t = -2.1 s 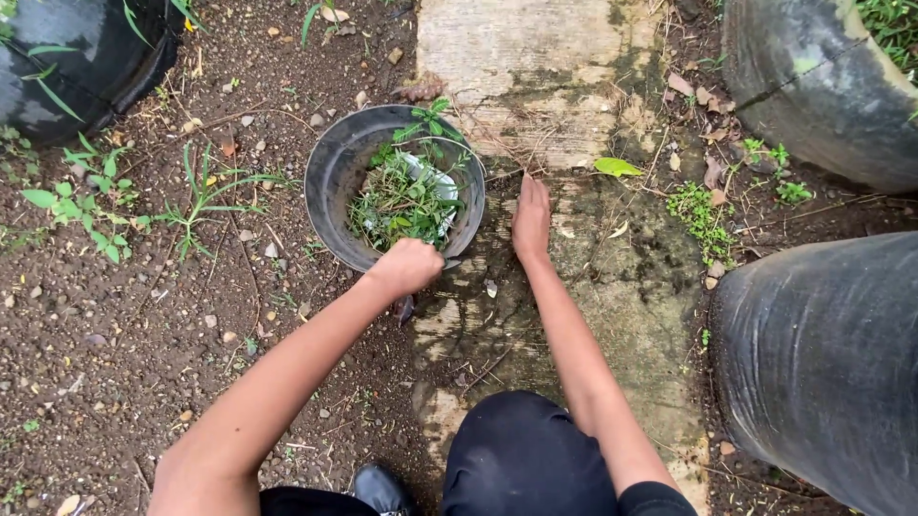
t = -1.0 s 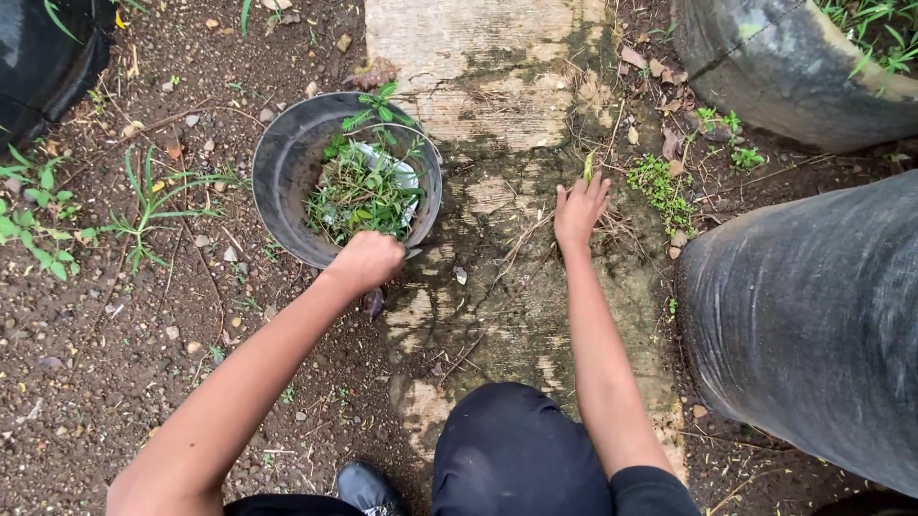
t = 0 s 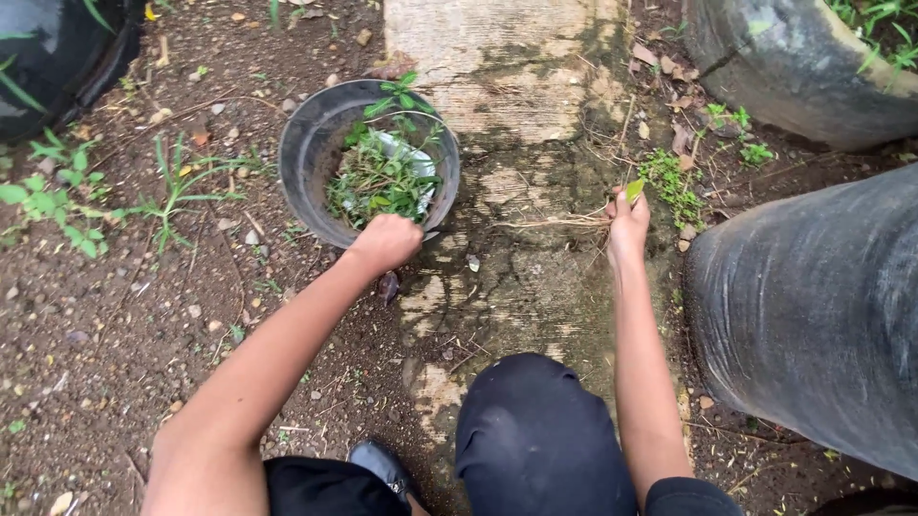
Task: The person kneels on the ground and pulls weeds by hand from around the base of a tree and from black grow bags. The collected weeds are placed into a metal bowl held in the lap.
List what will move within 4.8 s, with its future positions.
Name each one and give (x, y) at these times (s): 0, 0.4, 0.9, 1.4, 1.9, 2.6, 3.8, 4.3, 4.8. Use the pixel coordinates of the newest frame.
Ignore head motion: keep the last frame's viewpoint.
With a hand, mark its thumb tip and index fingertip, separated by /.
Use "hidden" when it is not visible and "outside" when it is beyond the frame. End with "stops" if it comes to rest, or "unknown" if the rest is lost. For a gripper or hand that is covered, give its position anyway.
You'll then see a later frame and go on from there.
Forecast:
dark gray plastic pot: (369, 165) (342, 176) (342, 176) (342, 176) (365, 169) (112, 217) outside outside outside
bunch of dry twigs with a green leaf: (600, 215) (487, 203) (346, 125) (374, 170) outside stops
spiky grass weed: (172, 198) (172, 198) (172, 198) (172, 198) (172, 198) (172, 198) (172, 198) (208, 216) (188, 244)
left hand: (415, 240)/(408, 242) (490, 226)/(451, 177) (363, 114)/(342, 81) (370, 203)/(383, 180) (326, 188)/(312, 165) (253, 233)/(250, 228) (71, 427)/(71, 439) (82, 405)/(97, 408) (79, 395)/(92, 395)
right hand: (624, 192)/(614, 192) (510, 140)/(507, 172) (363, 146)/(367, 126) (418, 210)/(403, 192) (453, 166)/(457, 160) (279, 183)/(279, 168) (164, 265)/(148, 243) (179, 244)/(187, 239) (184, 247)/(198, 250)

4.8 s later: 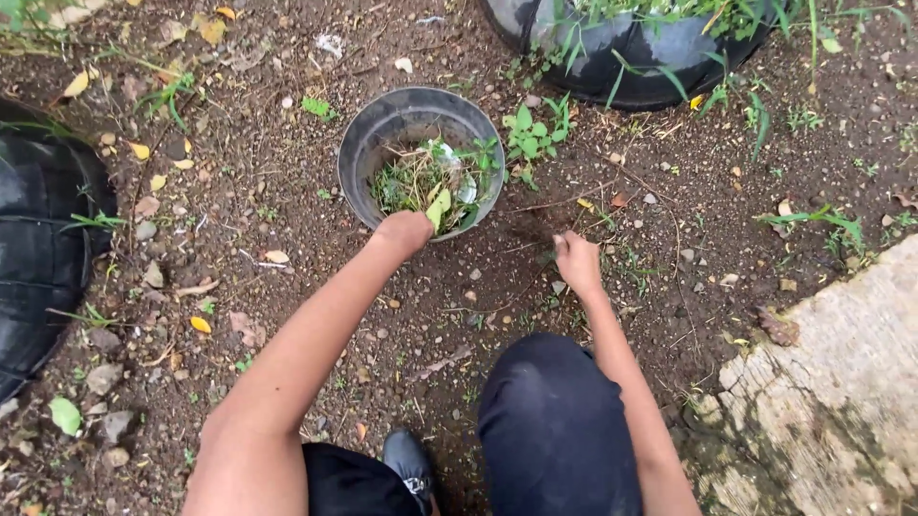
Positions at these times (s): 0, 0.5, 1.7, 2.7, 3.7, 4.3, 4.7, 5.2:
dark gray plastic pot: (420, 163) (414, 166) (411, 164) (416, 168) (414, 160) (411, 148) (399, 121) (405, 125)
spiky grass weed: (577, 249) (588, 240) (412, 184) (412, 184) hidden hidden hidden hidden
broadleaf weed: (534, 136) (534, 136) (541, 136) (559, 210) (580, 188) hidden hidden hidden
small grass sprig: hidden hidden hidden (555, 117) (555, 117) (555, 117) (570, 109) (566, 166)
left hand: (418, 232)/(417, 236) (420, 227)/(417, 229) (419, 233)/(417, 238) (422, 235)/(422, 238) (425, 224)/(425, 228) (420, 217)/(421, 219) (421, 215)/(425, 220) (427, 218)/(429, 214)
right hand: (559, 238)/(558, 246) (592, 210)/(587, 219) (512, 177)/(512, 161) (536, 184)/(537, 192) (587, 169)/(583, 181) (537, 174)/(536, 166) (558, 134)/(562, 116) (576, 161)/(567, 165)

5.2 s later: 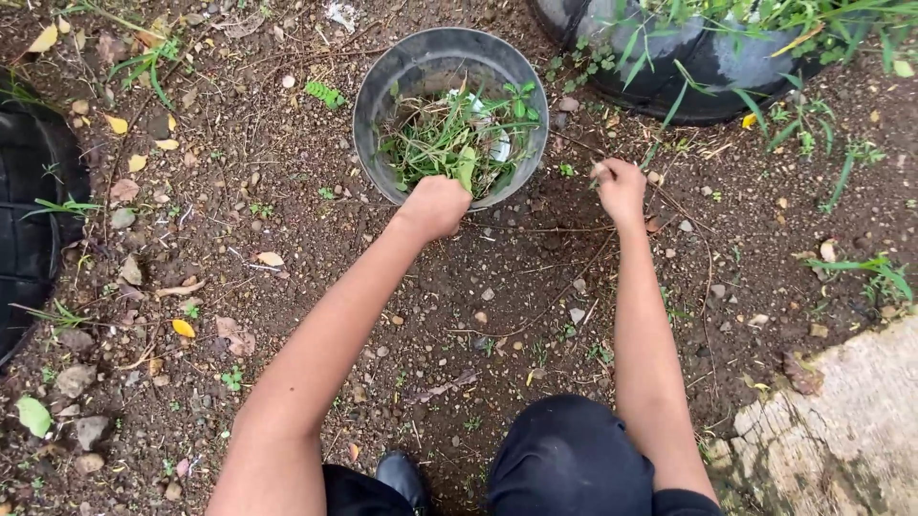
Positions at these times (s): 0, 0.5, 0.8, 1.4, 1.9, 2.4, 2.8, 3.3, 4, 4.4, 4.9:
dark gray plastic pot: (450, 119) (451, 122) (458, 119) (458, 123) (451, 125) (454, 125) (465, 130) (491, 137) (553, 125) (525, 131) (382, 118)
small grass sprig: (600, 172) (618, 174) (571, 101) hidden hidden hidden hidden hidden hidden hidden hidden
small round-leaved weed: (579, 64) (579, 64) (579, 64) (579, 64) (607, 69) (575, 152) (456, 162) hidden hidden hidden hidden
left hand: (448, 214)/(450, 210) (450, 209)/(453, 203) (458, 198)/(456, 191) (452, 212)/(451, 208) (447, 214)/(447, 211) (454, 217)/(457, 208) (468, 205)/(474, 209) (481, 209)/(487, 217) (565, 184)/(566, 187) (556, 182)/(554, 184) (422, 166)/(423, 168)
right hand: (605, 167)/(595, 170) (610, 157)/(603, 167) (565, 107)/(562, 81) (610, 42)/(599, 57) (634, 51)/(607, 66) (586, 113)/(561, 137) (485, 179)/(474, 117) (505, 189)/(475, 152) (560, 163)/(561, 138) (538, 169)/(535, 149) (469, 132)/(456, 121)

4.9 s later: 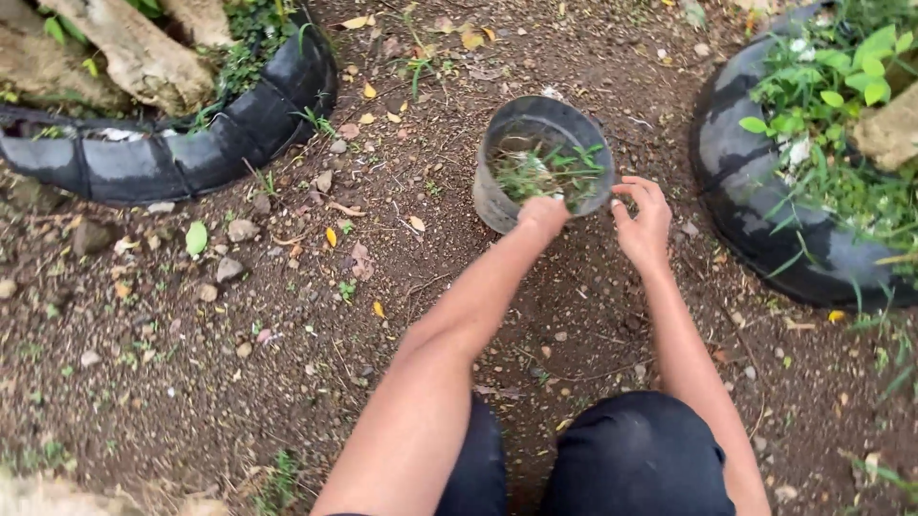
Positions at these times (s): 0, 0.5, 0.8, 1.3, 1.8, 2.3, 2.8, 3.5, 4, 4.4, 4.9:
dark gray plastic pot: (542, 163) (425, 150) (501, 147) (582, 147) (617, 167) (616, 171) (616, 162) (614, 167) (618, 164) (614, 166) (611, 166)
thin grass tuft: hidden hidden hidden hidden (744, 154) (744, 144) (687, 152) (663, 163) hidden hidden hidden
thin grass tuft: hidden hidden hidden hidden hidden hidden hidden hidden (739, 197) (626, 203) (614, 168)
left hand: (550, 213)/(550, 216) (463, 214)/(458, 201) (517, 209)/(511, 197) (585, 214)/(583, 210) (597, 230)/(597, 232) (602, 234)/(601, 231) (599, 230)/(601, 225) (601, 230)/(600, 228) (606, 230)/(603, 226) (602, 233)/(600, 227) (595, 236)/(593, 231)
right hand: (618, 200)/(613, 187) (565, 194)/(562, 183) (590, 207)/(589, 199) (690, 230)/(699, 212) (730, 179)/(784, 147) (751, 138)/(767, 132) (715, 152)/(688, 169) (702, 186)/(719, 182) (756, 191)/(759, 194) (667, 187)/(659, 182) (639, 169)/(645, 147)

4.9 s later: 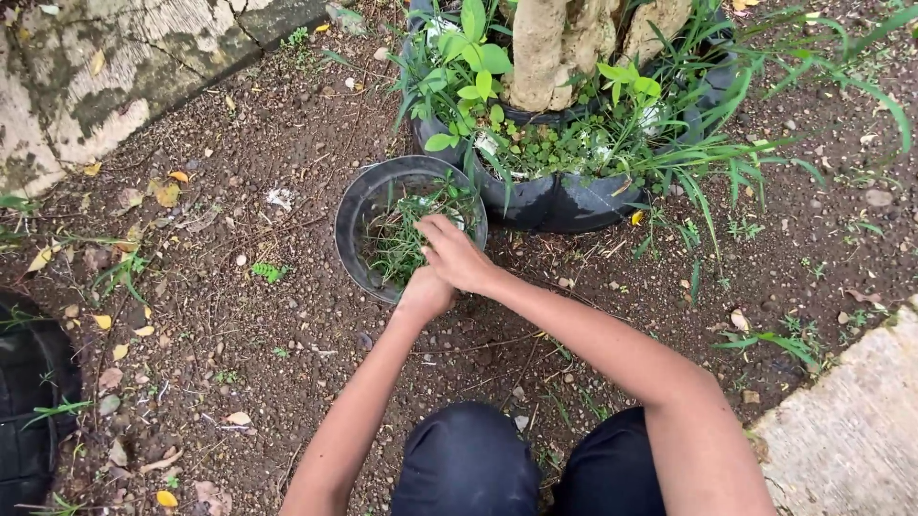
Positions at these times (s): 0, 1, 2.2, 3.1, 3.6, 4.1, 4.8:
dark gray plastic pot: (410, 229) (403, 229) (405, 229) (528, 285) (553, 274) (553, 277) (543, 287)
long grass clump with roots: (688, 158) (701, 164) (675, 174) (642, 173) (639, 174) (629, 180) (575, 310)
left hand: (444, 297)/(440, 292) (443, 296)/(438, 293) (444, 293)/(438, 290) (525, 358)/(525, 363) (537, 343)/(539, 338) (541, 341)/(541, 346) (530, 357)/(531, 354)
right hand: (427, 247)/(416, 222) (604, 163)/(634, 158) (637, 167)/(634, 183) (608, 188)/(606, 194) (608, 178)/(613, 194) (596, 184)/(594, 196) (594, 168)/(617, 146)

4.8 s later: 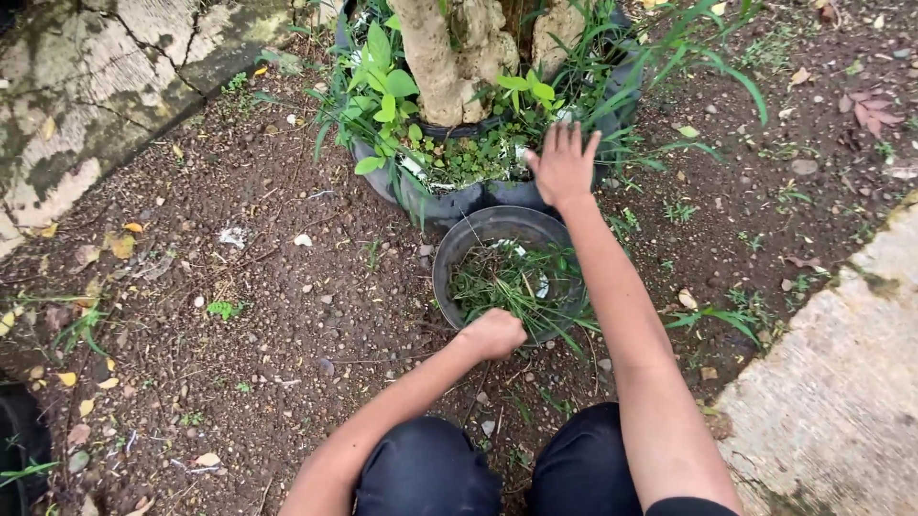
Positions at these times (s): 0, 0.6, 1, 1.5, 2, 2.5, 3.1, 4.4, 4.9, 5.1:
green grass tuft: (610, 146) (574, 143) (583, 182) (561, 245) (529, 269) hidden hidden hidden hidden hidden
leafy grass tuft: hidden hidden hidden hidden (592, 91) (571, 88) (625, 90) (518, 256) hidden hidden
long grass stalk: hidden hidden hidden hidden hidden hidden hidden (661, 41) (627, 65) (637, 61)
left hand: (505, 346)/(507, 343) (506, 348)/(509, 339) (505, 337)/(507, 334) (503, 337)/(505, 331) (503, 344)/(507, 335) (509, 335)/(509, 337) (508, 337)/(510, 330) (498, 323)/(495, 333) (503, 318)/(496, 326) (500, 316)/(495, 324)
right hand: (534, 152)/(555, 126) (554, 154)/(564, 158) (574, 149)/(571, 161) (533, 186)/(528, 200) (530, 229)/(512, 207) (556, 125)/(551, 97) (617, 91)/(620, 113) (571, 109)/(565, 75) (617, 89)/(621, 96) (614, 102)/(612, 107)

